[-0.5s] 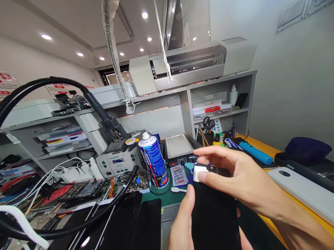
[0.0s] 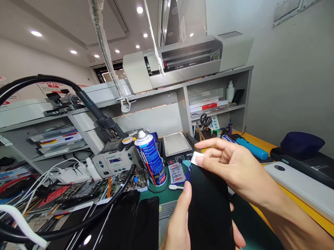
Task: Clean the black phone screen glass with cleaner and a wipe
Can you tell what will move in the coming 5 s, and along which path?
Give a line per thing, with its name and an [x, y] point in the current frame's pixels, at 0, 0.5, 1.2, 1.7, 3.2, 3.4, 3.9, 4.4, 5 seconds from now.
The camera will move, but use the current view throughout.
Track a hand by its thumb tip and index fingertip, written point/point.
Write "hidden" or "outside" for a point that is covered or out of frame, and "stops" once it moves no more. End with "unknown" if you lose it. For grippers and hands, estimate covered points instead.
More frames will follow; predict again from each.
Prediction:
black phone screen panel: hidden [211, 209] [213, 209] hidden [175, 182] [173, 182] [173, 182] [175, 185] [181, 193]
small folded white wipe: [197, 158] [200, 153] [201, 153] [200, 152] [194, 170] hidden hidden hidden hidden
right hand: [194, 155]/[196, 149] [200, 150]/[197, 147] [200, 153]/[198, 151] [201, 151]/[198, 153] [188, 175]/[190, 176] [189, 189]/[194, 192] [200, 203]/[202, 201] [206, 207]/[203, 206] [184, 212]/[183, 209]

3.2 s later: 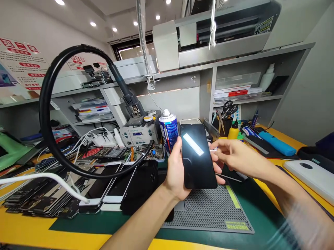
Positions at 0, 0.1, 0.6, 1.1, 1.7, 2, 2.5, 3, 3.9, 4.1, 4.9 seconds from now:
black phone screen panel: [198, 156] [196, 155] [196, 155] [198, 157] [205, 164] [205, 161] [195, 145] [213, 143] [191, 139] [198, 171] [214, 182]
small folded white wipe: [214, 151] hidden hidden hidden hidden hidden hidden hidden [204, 147] [226, 132] [232, 143]
left hand: [181, 139]/[216, 148] [181, 139]/[212, 142] [181, 138]/[209, 137] [185, 140]/[215, 146] [191, 141]/[229, 159] [194, 144]/[221, 156] [203, 141]/[198, 139] [210, 139]/[204, 143] [196, 140]/[200, 136] [192, 144]/[219, 154] [204, 158]/[244, 192]
right hand: [209, 154]/[209, 155] [209, 164]/[214, 167] [217, 176]/[221, 175] [222, 181]/[221, 179] [199, 181]/[197, 180] [197, 161]/[194, 163] [214, 167]/[197, 153] [225, 158]/[201, 155] [214, 153]/[205, 143] [230, 132]/[226, 133] [231, 144]/[228, 142]

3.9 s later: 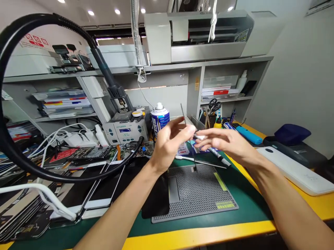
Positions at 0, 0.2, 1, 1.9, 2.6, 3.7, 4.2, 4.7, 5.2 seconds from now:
black phone screen panel: [188, 128] [195, 159] [209, 167] [201, 172] [209, 177] [211, 176] [205, 177] [194, 167] [191, 162]
small folded white wipe: [198, 137] [217, 123] [223, 131] [214, 133] [212, 142] [213, 139] [212, 140] [210, 139] [208, 140]
left hand: [194, 128]/[196, 126] [188, 134]/[212, 142] [198, 147]/[233, 172] [188, 144]/[224, 169] [194, 151]/[232, 181] [201, 150]/[238, 183] [193, 149]/[231, 178] [183, 141]/[211, 155] [180, 137]/[207, 149]
right hand: [208, 141]/[198, 134] [220, 122]/[216, 124] [222, 132]/[219, 131] [214, 134]/[211, 126] [210, 143]/[204, 134] [212, 138]/[206, 135] [211, 140]/[207, 136] [206, 137]/[206, 136] [206, 139]/[204, 137]

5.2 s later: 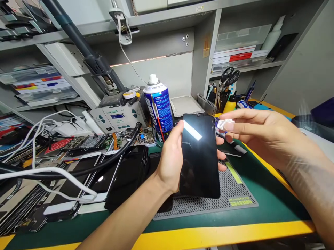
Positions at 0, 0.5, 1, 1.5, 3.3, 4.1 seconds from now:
black phone screen panel: [200, 156] [207, 161] [209, 162] [211, 165] [220, 153] [244, 157]
small folded white wipe: [224, 125] [230, 124] [223, 135] [232, 122] [258, 105] [261, 106]
left hand: [184, 122]/[224, 138] [187, 123]/[240, 146] [186, 123]/[235, 145] [191, 126]/[240, 153] [211, 134]/[233, 142] [274, 193]/[243, 133]
right hand: [221, 124]/[218, 120] [233, 124]/[225, 113] [224, 138]/[217, 121] [231, 128]/[230, 130] [266, 101]/[257, 118] [268, 100]/[258, 101]

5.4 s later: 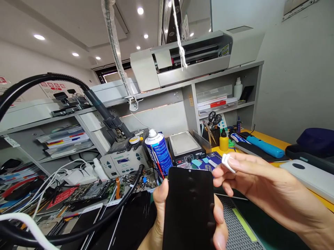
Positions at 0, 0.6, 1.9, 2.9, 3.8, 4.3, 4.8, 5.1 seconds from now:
black phone screen panel: [189, 214] [190, 214] [196, 213] [202, 213] stops
small folded white wipe: [228, 162] [228, 162] [220, 178] hidden hidden hidden hidden hidden
left hand: [158, 177]/[217, 221] [158, 177]/[220, 225] [179, 173]/[219, 185] [174, 176]/[230, 217] [177, 177]/[235, 216] [173, 176]/[235, 215] [177, 178]/[234, 215] [176, 178]/[235, 215]
right hand: [228, 158]/[227, 172] [229, 157]/[226, 172] [218, 174]/[210, 179] [217, 177]/[219, 189] [217, 175]/[221, 189] [217, 173]/[228, 192] [218, 176]/[219, 187] [218, 176]/[224, 191]

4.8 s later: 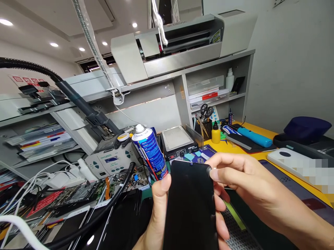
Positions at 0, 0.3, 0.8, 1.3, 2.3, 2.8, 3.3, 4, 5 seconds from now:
black phone screen panel: [190, 210] [192, 210] [192, 210] [192, 209] [195, 207] [196, 206] [197, 206] stops
left hand: [164, 175]/[223, 211] [164, 176]/[224, 210] [167, 175]/[225, 212] [165, 174]/[226, 211] [168, 172]/[227, 207] [170, 172]/[225, 206] unknown
right hand: [207, 171]/[208, 182] [208, 171]/[214, 186] [208, 169]/[216, 184] [208, 171]/[208, 183] [208, 168]/[210, 182] [210, 166]/[211, 181] [211, 164]/[214, 179] [206, 161]/[213, 182] [214, 164]/[209, 174]

